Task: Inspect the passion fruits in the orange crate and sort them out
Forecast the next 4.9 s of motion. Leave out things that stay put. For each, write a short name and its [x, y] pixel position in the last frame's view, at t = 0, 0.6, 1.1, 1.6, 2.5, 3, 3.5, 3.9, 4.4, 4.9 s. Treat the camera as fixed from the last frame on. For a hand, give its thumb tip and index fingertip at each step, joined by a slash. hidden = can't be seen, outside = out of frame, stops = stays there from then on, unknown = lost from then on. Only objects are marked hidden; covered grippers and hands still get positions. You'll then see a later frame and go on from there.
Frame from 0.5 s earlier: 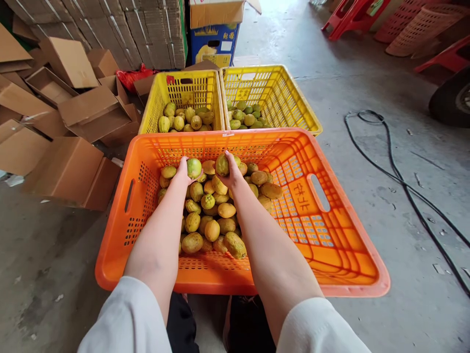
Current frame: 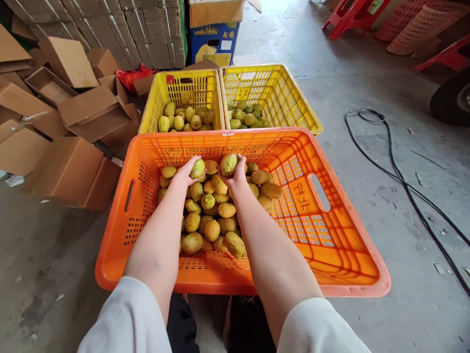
small bright green passion fruit: [198, 169] [196, 170] [191, 169] [189, 172] [188, 173] [176, 173] [171, 177] [171, 155] [193, 155] hidden
large wrinkled yellow-green passion fruit: [229, 165] [226, 168] [220, 172] [222, 172] [223, 173] [222, 172] [222, 171] [218, 159] [214, 153] [215, 157]
left hand: [201, 156]/[199, 160] [199, 158]/[195, 162] [191, 155]/[192, 163] [189, 158]/[188, 165] [192, 159]/[186, 164] [176, 159]/[173, 165] [173, 164]/[169, 168] [170, 143]/[175, 147] [192, 139]/[191, 145] unknown
right hand: [239, 149]/[231, 158] [234, 158]/[225, 160] [221, 156]/[219, 164] [222, 161]/[221, 164] [224, 158]/[219, 168] unknown

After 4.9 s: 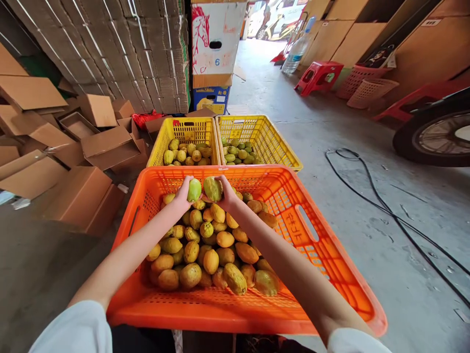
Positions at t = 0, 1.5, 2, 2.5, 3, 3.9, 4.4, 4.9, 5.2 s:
large wrinkled yellow-green passion fruit: [213, 188] [226, 220] [228, 216] [221, 214] [228, 215] stops
right hand: [213, 178]/[211, 180] [222, 202]/[220, 206] [228, 199]/[222, 206] [224, 200]/[217, 206] [226, 201]/[224, 203] [223, 203]/[221, 206] [230, 199]/[225, 201] [232, 199]/[225, 199] [225, 200]/[222, 202]

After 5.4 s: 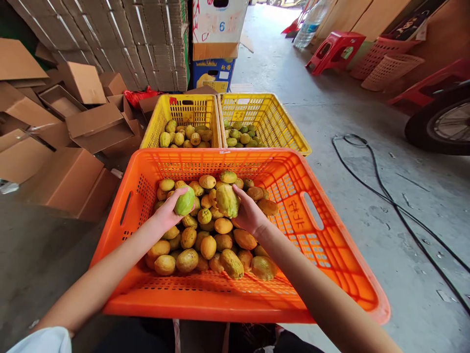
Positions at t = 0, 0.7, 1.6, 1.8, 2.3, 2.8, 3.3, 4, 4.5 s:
large wrinkled yellow-green passion fruit: [227, 200] [231, 202] [231, 202] [234, 201] [237, 201] [236, 200] [238, 199] [233, 203] [234, 201]
left hand: [187, 190]/[187, 189] [187, 190]/[190, 193] [178, 193]/[190, 193] [179, 194]/[188, 192] [187, 190]/[190, 193] [182, 191]/[182, 195] [178, 194]/[189, 194] [188, 190]/[192, 191] [188, 191]/[191, 197]
right hand: [228, 184]/[222, 187] [224, 188]/[225, 188] [229, 187]/[228, 189] [232, 186]/[232, 189] [234, 186]/[230, 190] [238, 186]/[231, 186] [239, 186]/[232, 184] [230, 186]/[231, 188] [234, 187]/[229, 182]

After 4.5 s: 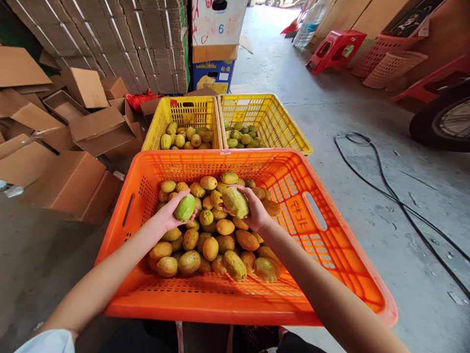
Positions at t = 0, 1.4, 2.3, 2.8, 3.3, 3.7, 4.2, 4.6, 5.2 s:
left hand: [190, 192]/[193, 198] [187, 195]/[191, 196] [180, 195]/[190, 192] [189, 197]/[188, 197] [180, 197]/[187, 195] [185, 193]/[184, 196] [187, 196]/[183, 197] [183, 199]/[190, 198] [192, 199]/[189, 198]
right hand: [236, 187]/[230, 183] [231, 187]/[233, 187] [236, 190]/[233, 191] [239, 188]/[235, 186] [244, 187]/[236, 185] [235, 191]/[233, 189] [233, 191]/[233, 193] [235, 191]/[233, 190] [228, 190]/[230, 190]

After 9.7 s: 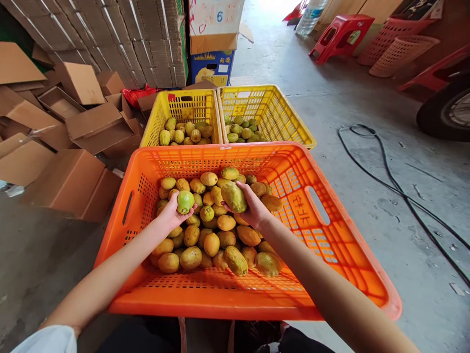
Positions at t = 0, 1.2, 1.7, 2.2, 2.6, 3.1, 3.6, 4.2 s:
left hand: [181, 192]/[187, 194] [189, 192]/[193, 194] [192, 194]/[196, 196] [189, 192]/[192, 194] [193, 193]/[195, 197] [183, 190]/[187, 192] [179, 193]/[191, 193] [188, 188]/[189, 192]

